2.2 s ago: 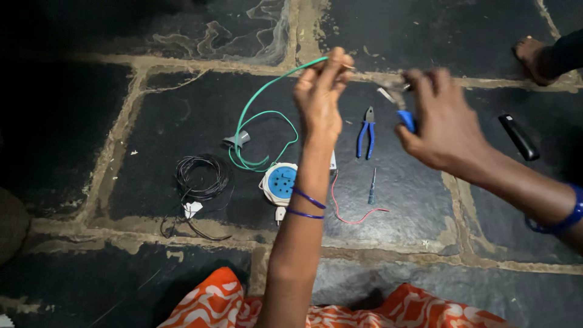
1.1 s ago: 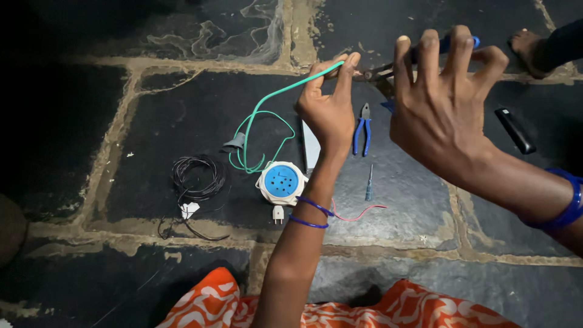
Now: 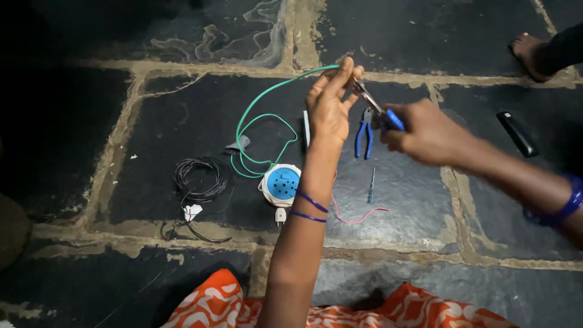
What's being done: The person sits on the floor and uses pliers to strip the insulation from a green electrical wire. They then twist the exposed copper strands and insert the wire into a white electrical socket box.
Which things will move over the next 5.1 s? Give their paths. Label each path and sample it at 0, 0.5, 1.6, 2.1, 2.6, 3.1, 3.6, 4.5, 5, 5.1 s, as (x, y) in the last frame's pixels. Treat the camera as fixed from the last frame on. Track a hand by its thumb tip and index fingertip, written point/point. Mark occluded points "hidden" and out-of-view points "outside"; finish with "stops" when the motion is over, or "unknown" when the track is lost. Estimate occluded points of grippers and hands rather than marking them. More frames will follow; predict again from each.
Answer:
green electrical wire: (245, 115) (243, 116) (253, 119) (262, 130) (290, 140) (270, 117) stops
blue-handled wire stripper: (383, 112) (380, 136) (405, 190) (410, 191) stops
left hand: (347, 64)/(349, 65) (340, 65)/(340, 74) (353, 94)/(358, 99) (337, 92)/(338, 103) (333, 99)/(330, 104) (336, 82)/(336, 79) (348, 90)/(352, 92) (343, 91)/(350, 86) (344, 91)/(346, 91) (343, 90)/(347, 93)
right hand: (389, 142)/(380, 135) (388, 156)/(382, 136) (379, 181)/(394, 175) (330, 67)/(320, 84) (345, 102)/(342, 100) (357, 96)/(354, 96) (360, 101)/(361, 98) (366, 99)/(359, 101) stops

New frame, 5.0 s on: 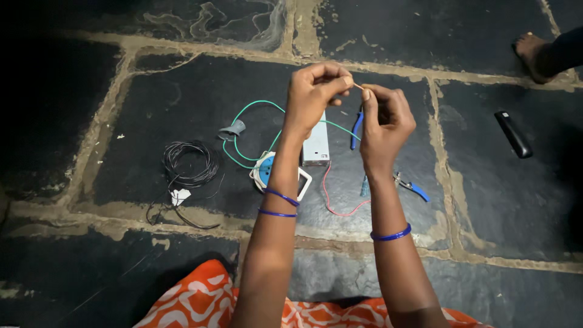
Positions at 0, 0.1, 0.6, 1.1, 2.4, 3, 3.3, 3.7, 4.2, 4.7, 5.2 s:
white metal socket box: (316, 136) (316, 136) (316, 136) (316, 136) (316, 136) (319, 123) (318, 121) (315, 120) (312, 120) (316, 124) (319, 125)
left hand: (348, 77)/(350, 78) (347, 77)/(351, 80) (357, 78)/(360, 66) (362, 76)/(357, 77) (323, 114)/(307, 117) (316, 149)/(308, 149) (318, 153)/(309, 143) (315, 156)/(308, 143) (316, 153)/(318, 152) (310, 150)/(305, 147) (319, 146)/(312, 148)
right hand: (369, 91)/(366, 89) (371, 92)/(367, 90) (382, 84)/(375, 86) (382, 84)/(374, 87) (348, 137)/(343, 142) (335, 151)/(337, 153) (331, 153)/(334, 154) (323, 155)/(325, 153) (327, 163)/(330, 159) (326, 156)/(327, 155) (324, 155)/(329, 156)

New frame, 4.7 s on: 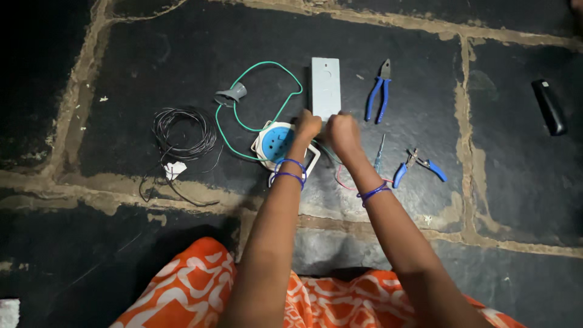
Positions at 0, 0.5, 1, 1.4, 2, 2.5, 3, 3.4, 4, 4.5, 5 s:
green electrical wire: (277, 64) (277, 64) (278, 64) (278, 64) (279, 66) (278, 68) (269, 63) (270, 64) (264, 60) (260, 68) (259, 68)
white metal socket box: (325, 93) (330, 95) (356, 92) (364, 98) (376, 84) (362, 83) (359, 75) (360, 70) (336, 91) (329, 89) (330, 75)
left hand: (315, 118)/(309, 115) (325, 114)/(317, 116) (349, 98)/(352, 100) (336, 115)/(343, 106) (339, 114)/(339, 113) (343, 92)/(349, 94) (332, 45)/(323, 24) (337, 55)/(302, 8) (314, 53)/(305, 37) (304, 53)/(298, 38) (301, 33)/(290, 25)
right hand: (332, 125)/(332, 125) (330, 125)/(335, 125) (351, 118)/(356, 136) (359, 129)/(353, 134) (355, 128)/(349, 127) (352, 125)/(352, 125) (348, 125)/(341, 121) (344, 130)/(334, 126) (331, 89)/(339, 72) (342, 81)/(340, 84) (421, 36)/(425, 18)

